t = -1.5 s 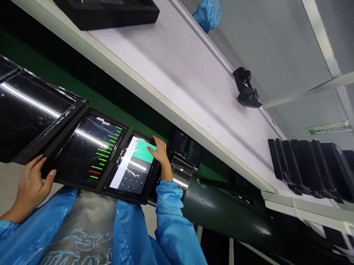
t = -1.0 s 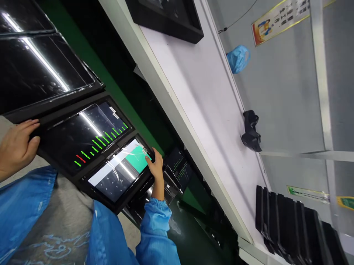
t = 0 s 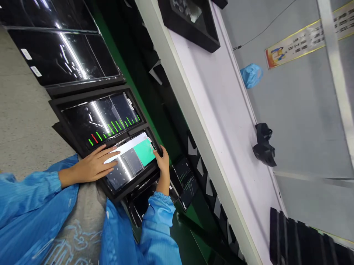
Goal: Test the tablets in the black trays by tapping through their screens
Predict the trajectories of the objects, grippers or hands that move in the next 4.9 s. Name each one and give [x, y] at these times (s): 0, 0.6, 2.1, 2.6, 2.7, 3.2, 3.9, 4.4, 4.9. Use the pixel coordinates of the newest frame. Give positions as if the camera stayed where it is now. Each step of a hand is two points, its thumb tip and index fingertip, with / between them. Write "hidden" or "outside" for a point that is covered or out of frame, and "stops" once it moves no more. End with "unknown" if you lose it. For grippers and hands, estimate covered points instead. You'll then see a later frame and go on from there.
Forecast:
black tray with two tablets: [111, 140] [111, 140] [112, 141] [114, 140] [115, 137] [118, 140] [116, 132] stops
left hand: [111, 169]/[119, 164] [105, 169]/[115, 165] [102, 176]/[116, 167] [100, 176]/[112, 167] [101, 177]/[113, 167] [59, 116]/[49, 98] [57, 107]/[56, 98] [58, 108]/[58, 99] [57, 102]/[57, 102]
right hand: [155, 151]/[159, 146] [155, 149]/[158, 143] [152, 148]/[159, 146] [150, 149]/[158, 146] [151, 148]/[159, 145] [149, 169]/[153, 166] [123, 183]/[140, 177] [125, 184]/[138, 179] [127, 186]/[139, 180]

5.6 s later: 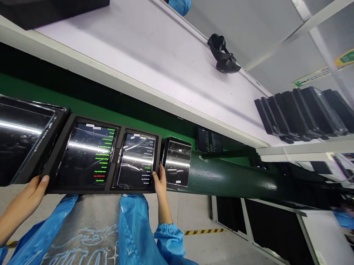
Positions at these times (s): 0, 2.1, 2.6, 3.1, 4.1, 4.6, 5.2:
black tray with two tablets: [108, 157] hidden [142, 117] stops

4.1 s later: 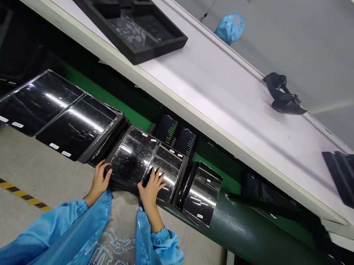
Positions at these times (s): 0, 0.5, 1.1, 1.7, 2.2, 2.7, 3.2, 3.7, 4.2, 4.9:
left hand: [110, 170]/[109, 164] [110, 169]/[110, 166] [103, 165]/[104, 157] [135, 163]/[140, 154] [116, 170]/[117, 169] [111, 175]/[109, 166] [109, 169]/[109, 165] [109, 169]/[109, 166] [109, 168]/[110, 166] [105, 169]/[105, 167]
right hand: [143, 181]/[153, 169] [167, 185]/[175, 180] [179, 184]/[182, 181] [159, 178]/[158, 172] [166, 176]/[164, 170] [152, 138]/[151, 136] [151, 146]/[152, 136] [149, 144]/[151, 136] [156, 140]/[152, 136] [166, 142]/[165, 138]

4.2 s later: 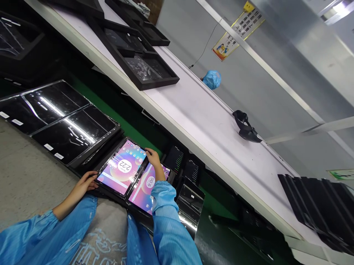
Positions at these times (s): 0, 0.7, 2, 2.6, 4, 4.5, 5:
left hand: [98, 175]/[97, 173] [94, 175]/[93, 173] [105, 162]/[104, 160] [108, 162]/[107, 157] [116, 149]/[116, 148] [112, 151]/[113, 149] [99, 164]/[99, 154]
right hand: [146, 152]/[143, 148] [156, 155]/[155, 151] [156, 202]/[161, 196] [157, 200]/[162, 195] [159, 199]/[162, 196] [157, 194]/[166, 189] [163, 166]/[165, 162]

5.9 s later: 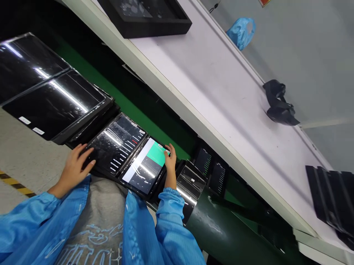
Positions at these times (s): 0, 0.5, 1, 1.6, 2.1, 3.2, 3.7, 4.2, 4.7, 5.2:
left hand: [93, 161]/[93, 149] [105, 175]/[114, 167] [103, 174]/[112, 168] [106, 140]/[100, 130] [143, 131]/[128, 111] [94, 137]/[98, 134] [92, 135]/[98, 134] stops
right hand: [165, 150]/[169, 143] [166, 149]/[167, 144] [167, 149]/[168, 144] [166, 149]/[166, 145] [164, 149]/[165, 146] [139, 182]/[135, 174] [134, 187]/[131, 180] [167, 152]/[173, 149] [166, 151]/[175, 150] [169, 157]/[175, 156]

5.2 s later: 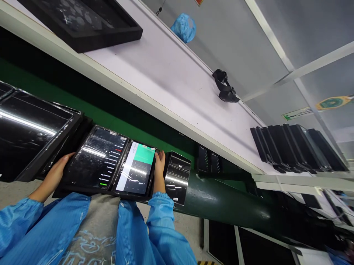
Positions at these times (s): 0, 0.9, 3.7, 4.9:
black tray with two tablets: [115, 163] [115, 165] [139, 130] [147, 133]
left hand: [68, 156]/[75, 153] [75, 158]/[76, 154] [126, 115]/[125, 117] [126, 147]/[129, 142]
right hand: [156, 153]/[161, 150] [148, 183]/[155, 171] [162, 130]/[162, 131] [152, 159]/[156, 157]

